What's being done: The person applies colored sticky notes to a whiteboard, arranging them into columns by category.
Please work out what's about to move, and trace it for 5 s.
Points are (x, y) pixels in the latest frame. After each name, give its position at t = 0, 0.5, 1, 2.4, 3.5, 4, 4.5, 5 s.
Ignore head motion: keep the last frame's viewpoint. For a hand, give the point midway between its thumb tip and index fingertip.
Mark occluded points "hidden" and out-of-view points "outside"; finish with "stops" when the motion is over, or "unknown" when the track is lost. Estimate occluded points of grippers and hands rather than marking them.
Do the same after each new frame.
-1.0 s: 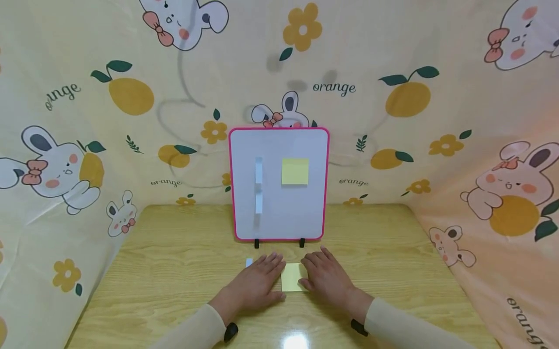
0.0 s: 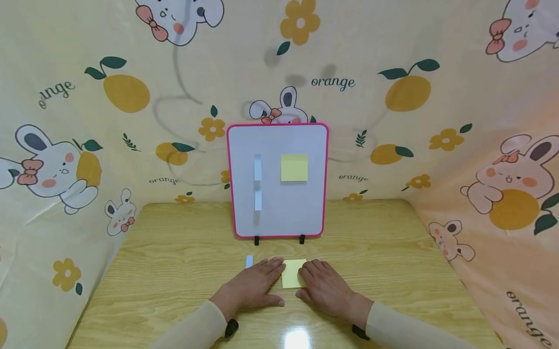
right hand: (304, 284) (303, 282) (304, 282) (306, 281) (309, 272) (308, 268) (308, 262) (308, 260)

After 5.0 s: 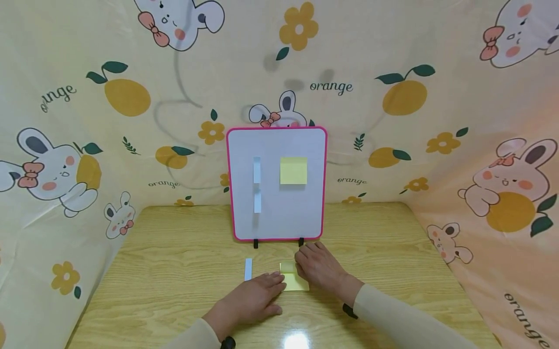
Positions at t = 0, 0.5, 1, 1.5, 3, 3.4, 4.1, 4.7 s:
yellow square sticky note: (292, 267) (292, 263) (292, 258) (293, 253) (298, 222) (297, 203) (292, 196) (292, 197)
right hand: (307, 262) (306, 256) (304, 251) (305, 247) (316, 224) (312, 211) (307, 203) (306, 203)

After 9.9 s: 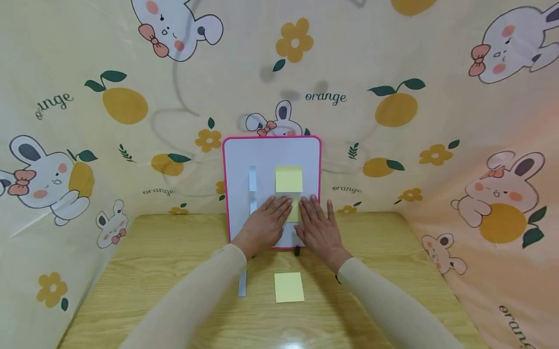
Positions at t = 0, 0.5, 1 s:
right hand: (304, 215) (293, 215) (301, 232)

